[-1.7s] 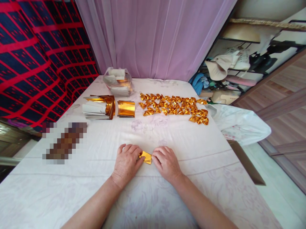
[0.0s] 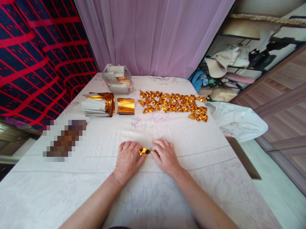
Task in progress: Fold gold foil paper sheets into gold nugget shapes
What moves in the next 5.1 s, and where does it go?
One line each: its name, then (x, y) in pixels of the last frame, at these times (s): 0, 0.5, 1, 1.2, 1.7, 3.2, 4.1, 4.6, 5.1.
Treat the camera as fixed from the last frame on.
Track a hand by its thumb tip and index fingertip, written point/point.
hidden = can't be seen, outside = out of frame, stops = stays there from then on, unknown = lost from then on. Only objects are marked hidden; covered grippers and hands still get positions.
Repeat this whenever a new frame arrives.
right hand: (153, 150)/(152, 152) (152, 150)/(152, 151) (151, 149)/(152, 151) (150, 150)/(152, 152) (151, 150)/(152, 152) (149, 149)/(152, 152) (151, 151)/(151, 150) (152, 150)/(148, 152) (152, 157)/(146, 153)

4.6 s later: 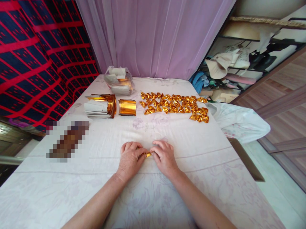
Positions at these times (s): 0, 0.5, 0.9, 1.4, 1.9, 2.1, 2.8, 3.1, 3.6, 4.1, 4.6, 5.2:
left hand: (145, 153)/(148, 153) (144, 155)/(148, 152) (144, 156)/(148, 152) (137, 154)/(148, 153) (142, 154)/(148, 152) (142, 155)/(147, 153) (139, 154)/(142, 153) (137, 154)/(143, 151) (137, 154)/(144, 151) (139, 153)/(143, 152) (141, 153)/(143, 152) (143, 158)/(144, 152)
right hand: (153, 152)/(150, 153) (154, 158)/(148, 154) (151, 161)/(145, 158) (150, 163)/(144, 159) (151, 163)/(144, 160) (150, 163)/(144, 159) (148, 160)/(146, 153) (148, 159)/(146, 155) (148, 158)/(145, 153) (146, 157)/(145, 154) (146, 156)/(145, 154) (148, 155)/(146, 152)

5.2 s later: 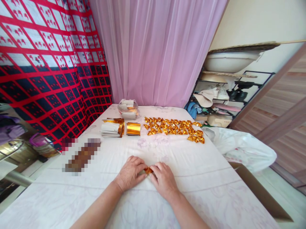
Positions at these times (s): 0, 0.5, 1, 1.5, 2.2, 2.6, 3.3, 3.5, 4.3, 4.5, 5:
left hand: (147, 175)/(148, 170) (146, 172)/(147, 171) (146, 171)/(147, 171) (146, 169)/(147, 173) (146, 169)/(146, 173) (144, 167)/(144, 168) stops
right hand: (152, 173)/(150, 170) (153, 172)/(150, 172) (152, 171)/(150, 172) (151, 172)/(151, 173) (153, 168)/(152, 173) (153, 167)/(153, 169) (155, 166)/(154, 170) (155, 166)/(154, 170) (153, 166)/(152, 169) (154, 166)/(152, 169) (151, 168)/(152, 169)

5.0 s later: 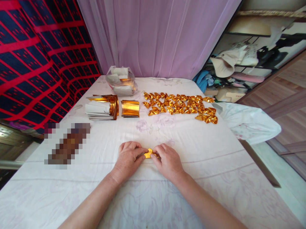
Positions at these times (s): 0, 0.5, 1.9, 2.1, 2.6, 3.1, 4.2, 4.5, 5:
right hand: (153, 153)/(154, 154) (155, 155)/(154, 155) (154, 164)/(150, 157) (154, 164)/(150, 158) (162, 164)/(157, 159) (163, 164)/(158, 160) (164, 160)/(161, 160) (168, 161)/(158, 158) (159, 163)/(151, 161)

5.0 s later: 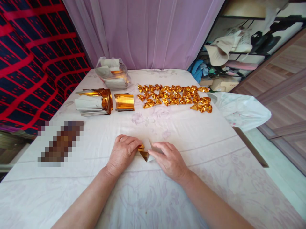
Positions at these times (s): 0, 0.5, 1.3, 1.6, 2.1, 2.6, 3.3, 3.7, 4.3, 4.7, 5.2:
left hand: (136, 145)/(142, 144) (141, 154)/(143, 144) (142, 159)/(145, 150) (141, 159)/(144, 150) (142, 159)/(144, 150) (144, 159)/(144, 150) (143, 159)/(144, 150) (142, 158)/(144, 150) (141, 159)/(144, 150) (137, 159)/(145, 149) (136, 150)/(138, 143)
right hand: (155, 154)/(148, 152) (151, 158)/(146, 159) (148, 157)/(148, 159) (149, 155)/(149, 158) (150, 155)/(149, 158) (149, 156)/(149, 157) (149, 155)/(150, 156) (151, 155)/(150, 156) (156, 152)/(152, 155) (161, 147)/(151, 145) (162, 150)/(152, 148)

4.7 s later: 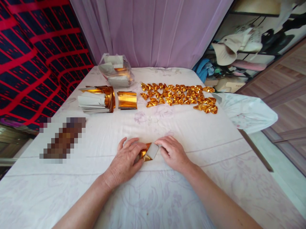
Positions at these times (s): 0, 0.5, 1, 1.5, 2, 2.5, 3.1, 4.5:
left hand: (139, 158)/(148, 149) (138, 149)/(140, 142) (143, 153)/(143, 149) (144, 154)/(143, 153) (148, 155)/(144, 154) (149, 156)/(144, 154) (148, 153)/(144, 153) (147, 155)/(144, 154)
right hand: (163, 147)/(154, 145) (164, 150)/(154, 148) (155, 154)/(152, 155) (153, 152)/(152, 152) (154, 151)/(152, 153) (153, 151)/(152, 153) (154, 149)/(152, 152) (155, 151)/(152, 151)

